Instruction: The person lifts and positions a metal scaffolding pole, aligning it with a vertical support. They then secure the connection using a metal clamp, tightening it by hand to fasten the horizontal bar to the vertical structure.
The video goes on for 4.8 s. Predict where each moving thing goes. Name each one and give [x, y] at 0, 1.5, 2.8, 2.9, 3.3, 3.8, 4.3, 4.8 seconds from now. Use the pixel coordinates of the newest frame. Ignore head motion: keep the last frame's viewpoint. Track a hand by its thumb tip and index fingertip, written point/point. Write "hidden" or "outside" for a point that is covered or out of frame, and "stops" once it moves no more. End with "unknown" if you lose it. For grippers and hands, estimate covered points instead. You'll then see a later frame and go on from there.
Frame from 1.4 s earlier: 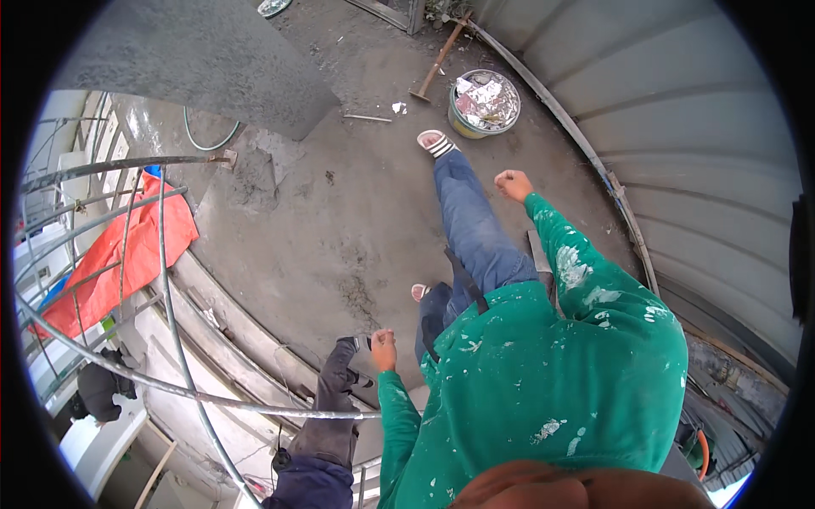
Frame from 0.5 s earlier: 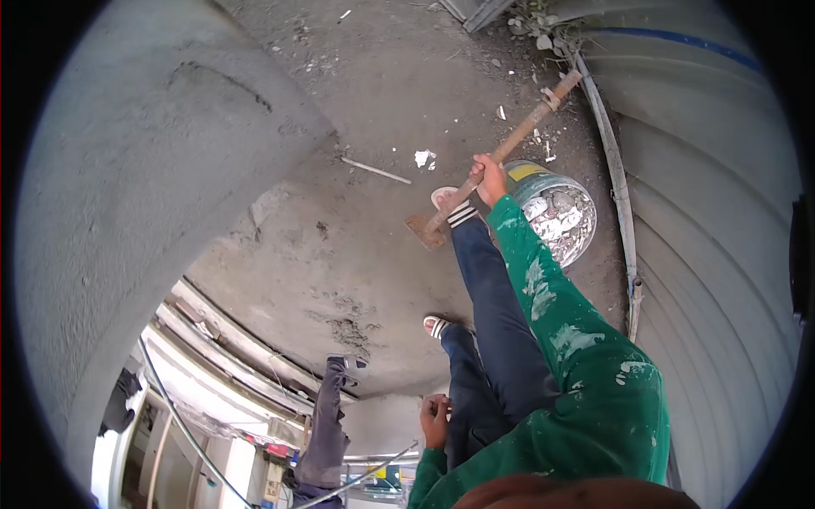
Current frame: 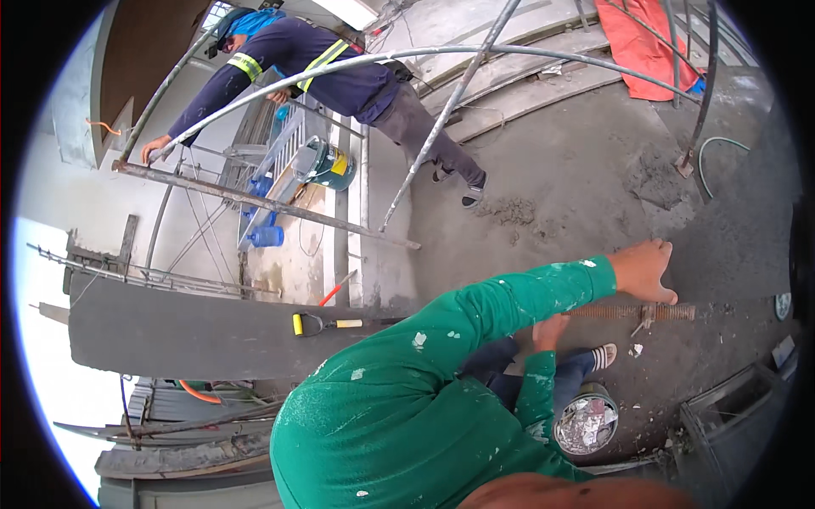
rusty scaffold screw jack with base plate: [592, 312] [272, 273] [368, 290] [373, 292] [373, 290] [378, 302] [384, 323] [393, 348]
left hand: [667, 296]/[661, 261] [356, 216]/[352, 248] [428, 236]/[413, 269] [427, 234]/[412, 266] [434, 233]/[419, 266] [437, 238]/[422, 272] [437, 248]/[421, 280] [434, 261]/[420, 292]
right hand: [549, 301]/[553, 301] [379, 347]/[388, 333] [462, 307]/[476, 264] [463, 326]/[478, 290] [441, 368]/[453, 357] [472, 298]/[483, 276] [471, 365]/[474, 345] [454, 360]/[463, 350]

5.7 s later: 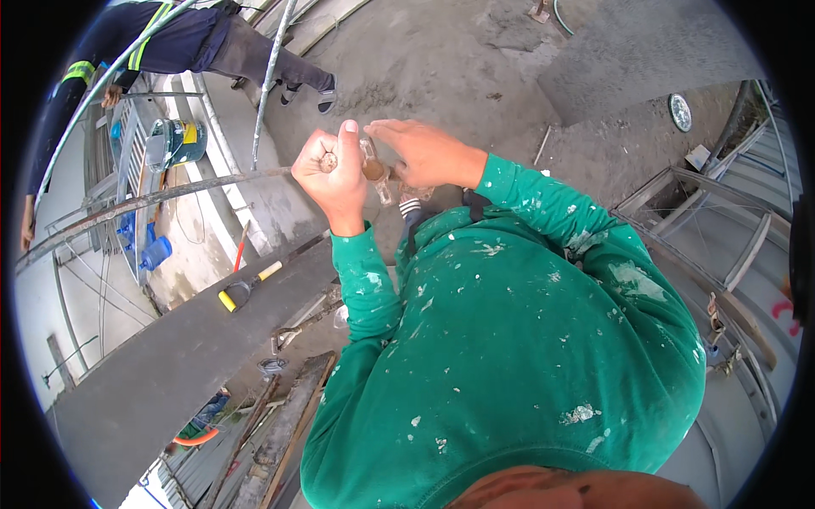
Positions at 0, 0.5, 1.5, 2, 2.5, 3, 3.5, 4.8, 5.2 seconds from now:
rusty scaffold screw jack with base plate: [376, 169] [379, 176] [362, 170] [302, 182] [260, 180] [279, 161] [273, 163] [268, 171] [273, 171]
left hand: [347, 123]/[343, 163] [351, 126]/[348, 166] [324, 128]/[325, 164] [256, 162]/[266, 191] [234, 166]/[238, 184] [263, 155]/[265, 164] [263, 158]/[261, 160] [257, 169]/[254, 171] [259, 167]/[256, 170]
right hand: [400, 165]/[377, 141] [408, 187]/[419, 160] [425, 210]/[404, 189] [350, 218]/[353, 208] [294, 191]/[295, 179] [289, 166]/[287, 161] [278, 162]/[279, 158] [272, 172]/[273, 168] [273, 172]/[274, 167]

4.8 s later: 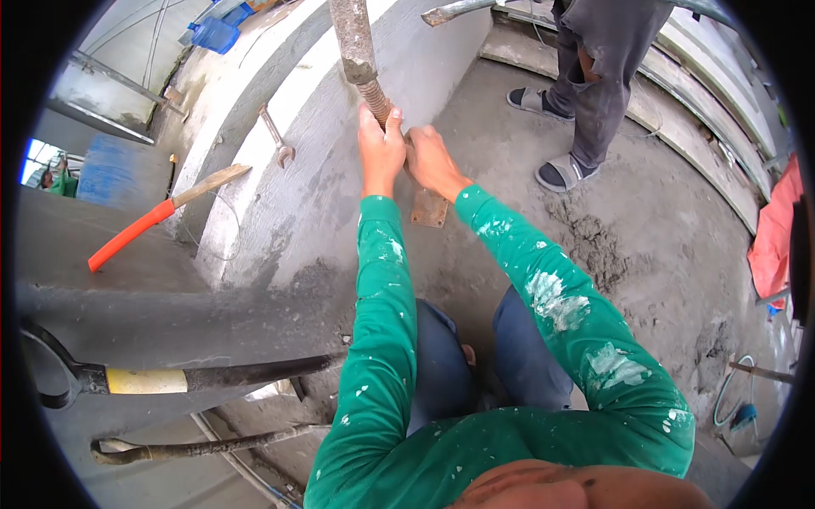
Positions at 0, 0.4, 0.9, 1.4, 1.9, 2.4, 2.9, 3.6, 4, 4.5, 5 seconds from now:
rusty scaffold screw jack with base plate: [401, 140] [407, 153] [402, 148] [411, 150] [410, 147] [388, 166] [374, 174] [398, 171] [407, 172] stops
metal scaffolding frame: [352, 32] [352, 32] [352, 32] [352, 32] [352, 32] [352, 32] [352, 32] [320, 12] [337, 28] [330, 55] [332, 62]
left hand: [395, 110]/[385, 103] [403, 114]/[391, 107] [378, 162]/[357, 131] [427, 163]/[423, 155] [430, 164]/[425, 160] [405, 172]/[401, 178] [386, 187]/[380, 194] [405, 183]/[399, 189] [412, 190]/[408, 189] [403, 194]/[399, 192] [408, 197]/[396, 186]
right hand: [401, 150]/[410, 145] [404, 152]/[413, 147] [413, 152]/[414, 142] [407, 160]/[418, 144] [405, 153]/[420, 132] [397, 173]/[410, 140] [396, 179]/[408, 150] [300, 34]/[349, 6] [318, 4]/[340, 4] [319, 2]/outside [328, 6]/[342, 8]

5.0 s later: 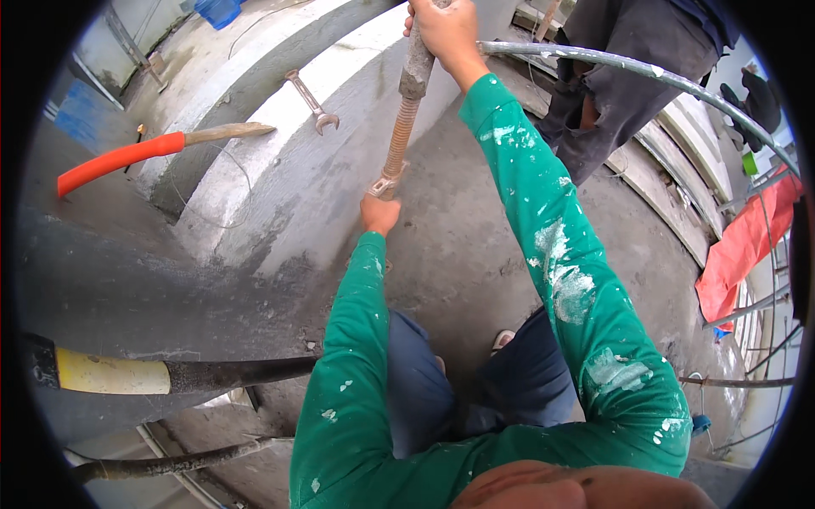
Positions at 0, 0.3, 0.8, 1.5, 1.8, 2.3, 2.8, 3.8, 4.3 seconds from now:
rusty scaffold screw jack with base plate: [388, 178] [368, 177] [372, 173] [444, 232] [466, 273] [527, 366] [434, 447] [269, 501] [269, 501]
metal scaffolding frame: [420, 41] outside outside outside stops
left hand: [395, 201]/[381, 188] [393, 198]/[380, 183] [389, 200]/[378, 189] [454, 242]/[455, 227] [479, 266]/[473, 247] [527, 413]/[514, 406] outside outside outside
right hand: outside outside outside [536, 138]/[517, 107] [511, 246]/[511, 219] [635, 500]/[629, 490] outside outside [100, 407]/[107, 406]

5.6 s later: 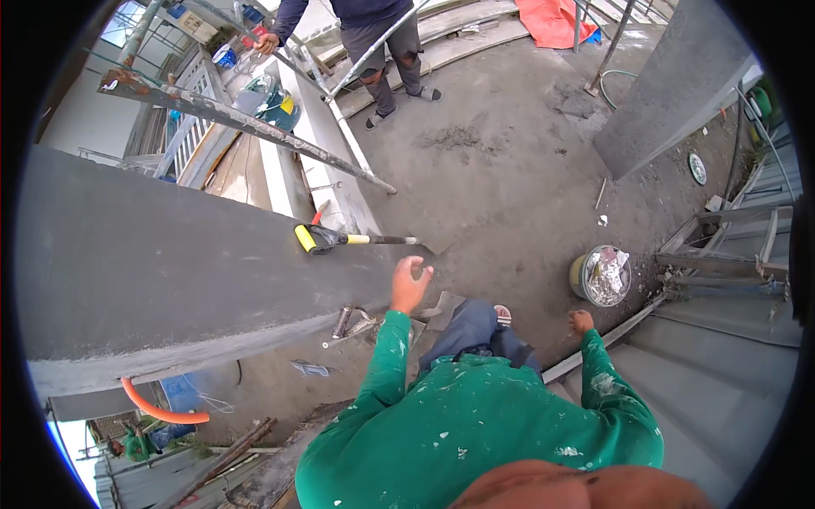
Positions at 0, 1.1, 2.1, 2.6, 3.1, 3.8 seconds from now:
metal scaffolding frame: [248, 125] [231, 181] [375, 90] [640, 190] [662, 473] outside
left hand: [428, 268]/[417, 261] [319, 145]/[316, 152] [419, 178]/[419, 189] [581, 291]/[581, 307] [593, 444]/[593, 453] outside
right hand: [568, 311]/[567, 313] [246, 8]/[244, 14] outside outside [302, 1]/[282, 11] [320, 120]/[323, 124]

